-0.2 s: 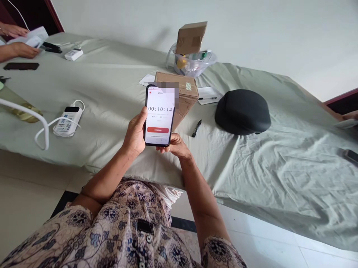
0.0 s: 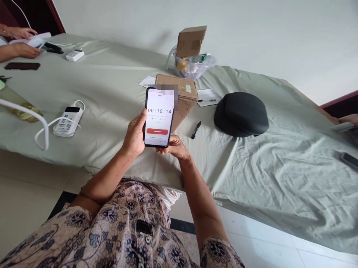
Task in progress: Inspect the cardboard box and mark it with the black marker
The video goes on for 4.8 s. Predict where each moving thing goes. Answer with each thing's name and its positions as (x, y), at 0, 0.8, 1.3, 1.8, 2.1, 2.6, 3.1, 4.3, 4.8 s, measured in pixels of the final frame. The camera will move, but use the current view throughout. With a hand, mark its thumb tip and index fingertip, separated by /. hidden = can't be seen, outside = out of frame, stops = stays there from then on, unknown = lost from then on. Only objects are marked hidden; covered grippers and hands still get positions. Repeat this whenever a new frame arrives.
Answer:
smartphone with timer screen: (159, 118) (158, 119) (157, 120) (157, 121) (157, 121) (157, 121) (157, 121) (157, 125) (159, 126)
left hand: (146, 107)/(154, 113) (146, 109)/(153, 113) (146, 110)/(153, 113) (146, 110)/(153, 115) (145, 111)/(153, 115) (146, 111)/(153, 115) (146, 112)/(153, 116) (148, 115)/(154, 121) (150, 116)/(155, 121)

